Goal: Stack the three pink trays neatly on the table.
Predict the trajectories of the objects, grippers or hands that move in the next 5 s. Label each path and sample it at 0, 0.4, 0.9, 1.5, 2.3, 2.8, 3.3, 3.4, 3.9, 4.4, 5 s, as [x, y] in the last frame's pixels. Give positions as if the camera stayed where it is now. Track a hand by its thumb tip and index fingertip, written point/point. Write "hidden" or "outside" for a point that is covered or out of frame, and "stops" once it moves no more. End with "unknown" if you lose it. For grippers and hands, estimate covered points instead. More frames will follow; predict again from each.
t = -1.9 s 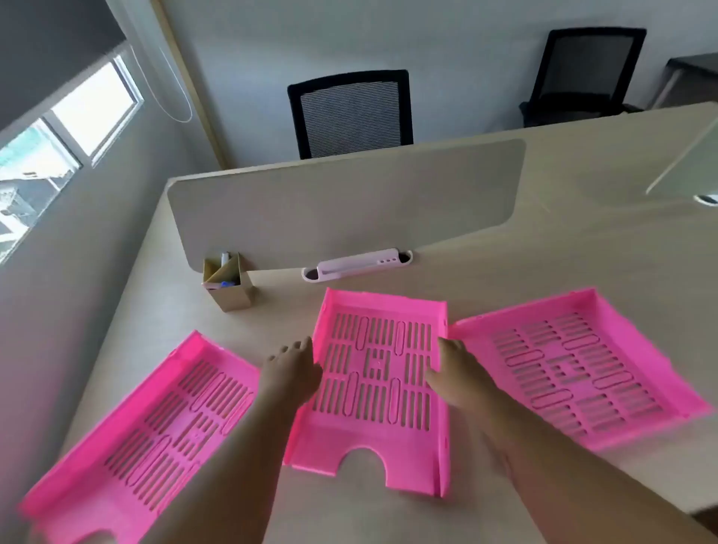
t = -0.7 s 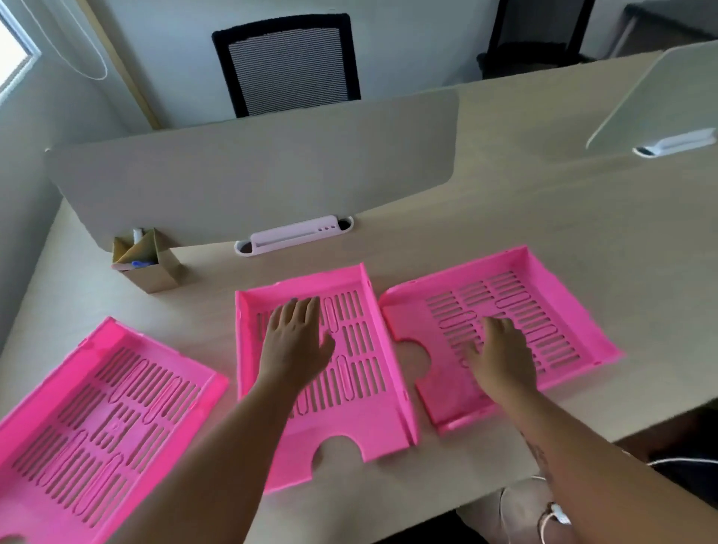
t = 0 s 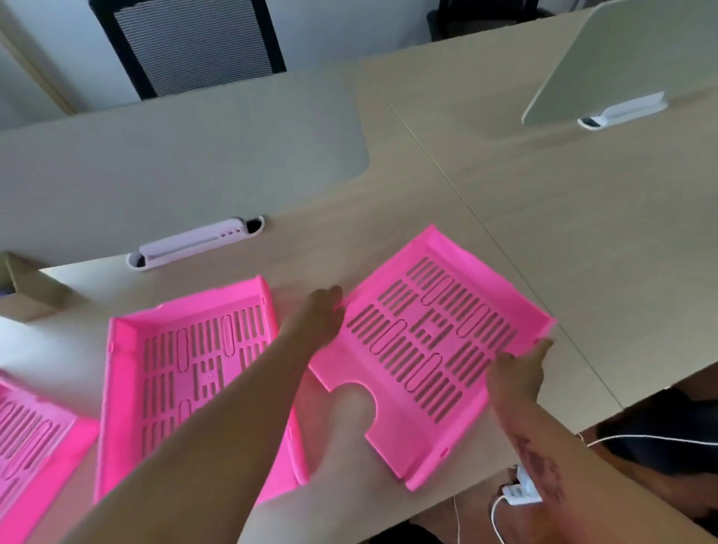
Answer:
pink plastic letter tray: [424, 342] [340, 293] [181, 389] [187, 386] [190, 389] [194, 379] [197, 367] [195, 367] [193, 376] stops
pink plastic letter tray: [25, 454] [25, 454] [25, 454] [25, 454] [25, 454] [25, 454] [25, 454] [25, 454] [25, 454] [25, 454] [1, 485]
left hand: [336, 302]/[335, 307] [243, 303]/[238, 315] [54, 467]/[53, 484] [79, 465]/[95, 471] [83, 476]/[105, 473] [107, 515]/[129, 508] [120, 513]/[140, 496] [120, 514]/[140, 492] [112, 523]/[129, 516] outside outside
right hand: [508, 353]/[553, 338] [432, 252]/[451, 217] [260, 310]/[263, 265] [266, 337]/[272, 296] [257, 369]/[269, 326] [292, 424]/[290, 396] [293, 409]/[293, 374] [290, 409]/[289, 373] [286, 411]/[293, 379] outside outside

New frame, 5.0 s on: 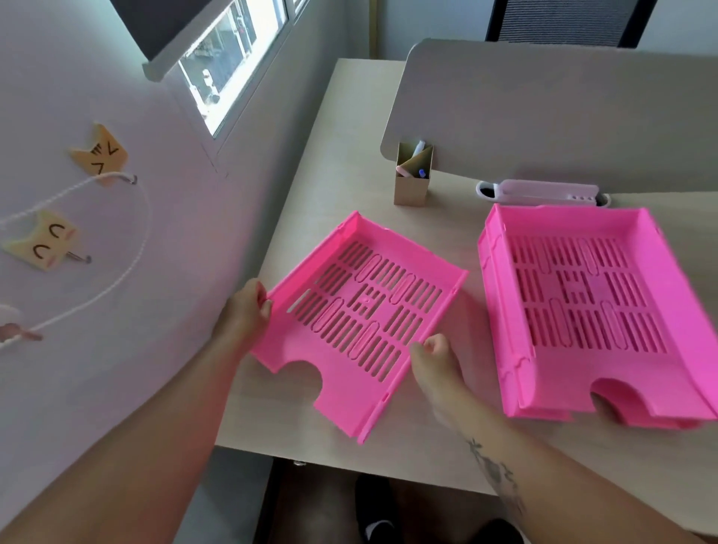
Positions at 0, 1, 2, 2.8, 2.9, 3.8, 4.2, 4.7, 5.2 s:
pink plastic letter tray: [357, 314] [620, 286] [609, 290] [613, 288] [614, 287] [609, 278] [613, 295] [617, 288] [626, 296]
left hand: [266, 301]/[262, 304] [539, 320]/[538, 333] [547, 356]/[546, 342] [546, 354]/[563, 349] [546, 353]/[562, 347] [547, 354]/[536, 343] [538, 379]/[541, 379] [552, 355]/[549, 341] [579, 376]/[545, 356]
right hand: [415, 349]/[420, 352] outside outside/[703, 305] outside/[710, 359] outside/[705, 361] outside/[698, 358] outside outside outside

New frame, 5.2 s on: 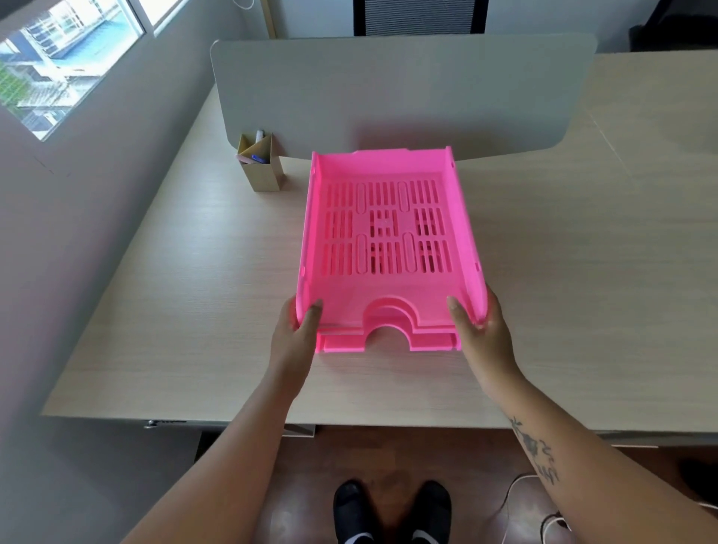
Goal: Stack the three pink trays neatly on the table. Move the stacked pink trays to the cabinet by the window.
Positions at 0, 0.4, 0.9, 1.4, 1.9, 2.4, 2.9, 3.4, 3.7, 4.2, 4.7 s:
pink plastic letter tray: [384, 266] [384, 266] [384, 266] [384, 266] [383, 270] [308, 243] outside hidden hidden hidden hidden
pink plastic letter tray: [384, 252] [384, 252] [384, 252] [385, 249] [383, 250] [295, 216] outside hidden hidden hidden hidden
pink plastic letter tray: [384, 238] [385, 238] [384, 234] [384, 232] [381, 229] [283, 186] outside hidden hidden hidden hidden
left hand: [321, 302]/[318, 294] [333, 327]/[328, 307] [316, 298]/[322, 287] [319, 296]/[317, 286] [312, 288]/[327, 288] [223, 306]/[233, 300] outside unknown
right hand: [450, 300]/[468, 279] [443, 325]/[457, 301] [458, 291]/[460, 282] [448, 287]/[453, 283] [446, 285]/[440, 284] [394, 232]/[376, 227] [171, 467]/[143, 447] unknown

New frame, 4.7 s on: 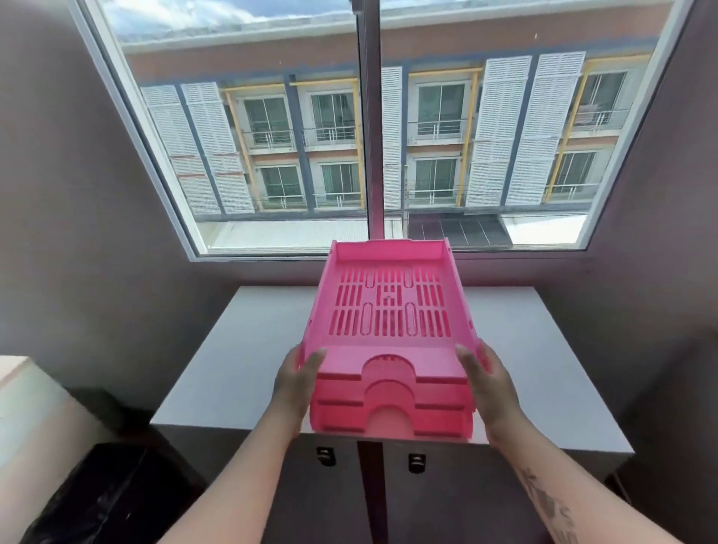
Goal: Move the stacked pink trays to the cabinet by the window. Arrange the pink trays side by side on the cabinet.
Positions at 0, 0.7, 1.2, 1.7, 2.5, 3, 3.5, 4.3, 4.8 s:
pink plastic letter tray: [389, 331] [405, 334] [405, 334] [405, 334] [381, 320] [424, 308] [521, 331] [503, 347] [494, 333]
pink plastic letter tray: [389, 307] [262, 295] [227, 347] stops
left hand: [327, 344]/[329, 341] [164, 338]/[180, 347] [146, 388]/[153, 379] [186, 324]/[183, 313] [313, 324]/[324, 321] [356, 303]/[367, 302] [458, 326]/[447, 318] [455, 371]/[433, 339] [448, 358]/[433, 324]
right hand: [454, 340]/[458, 333] [328, 304]/[329, 284] [280, 355]/[278, 342] [290, 299]/[298, 284] [442, 324]/[441, 320] [493, 311]/[485, 310] [609, 340]/[595, 335] [596, 374]/[598, 348] [578, 351]/[576, 329]

